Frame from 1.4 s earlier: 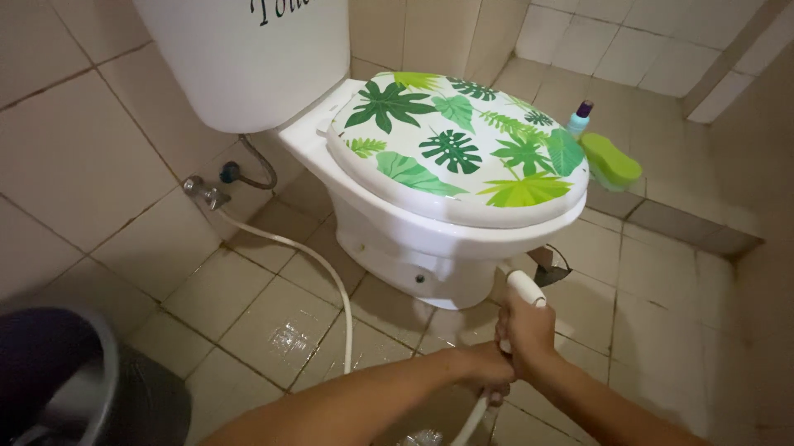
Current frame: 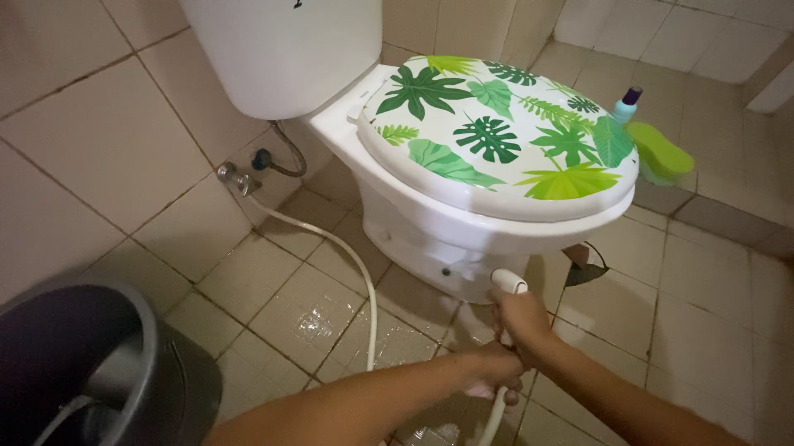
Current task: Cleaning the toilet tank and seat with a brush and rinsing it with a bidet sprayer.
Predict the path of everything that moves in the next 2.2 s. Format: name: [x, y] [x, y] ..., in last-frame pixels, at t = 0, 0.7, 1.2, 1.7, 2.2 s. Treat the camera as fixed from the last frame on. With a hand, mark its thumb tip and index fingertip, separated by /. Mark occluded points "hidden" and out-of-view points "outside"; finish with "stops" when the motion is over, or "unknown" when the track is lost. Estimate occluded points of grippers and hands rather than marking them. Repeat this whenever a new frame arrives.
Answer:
white bidet sprayer with hose: [509, 286] [502, 280] [538, 261] [553, 217] [531, 186]
left hand: [538, 362]/[529, 366] [524, 368]/[522, 359] [533, 332]/[529, 326] [540, 301]/[540, 285] [460, 140]/[474, 135]
right hand: [489, 292]/[494, 306] [480, 289]/[484, 296] [510, 262]/[512, 272] [525, 217]/[528, 230] [509, 197]/[513, 203]

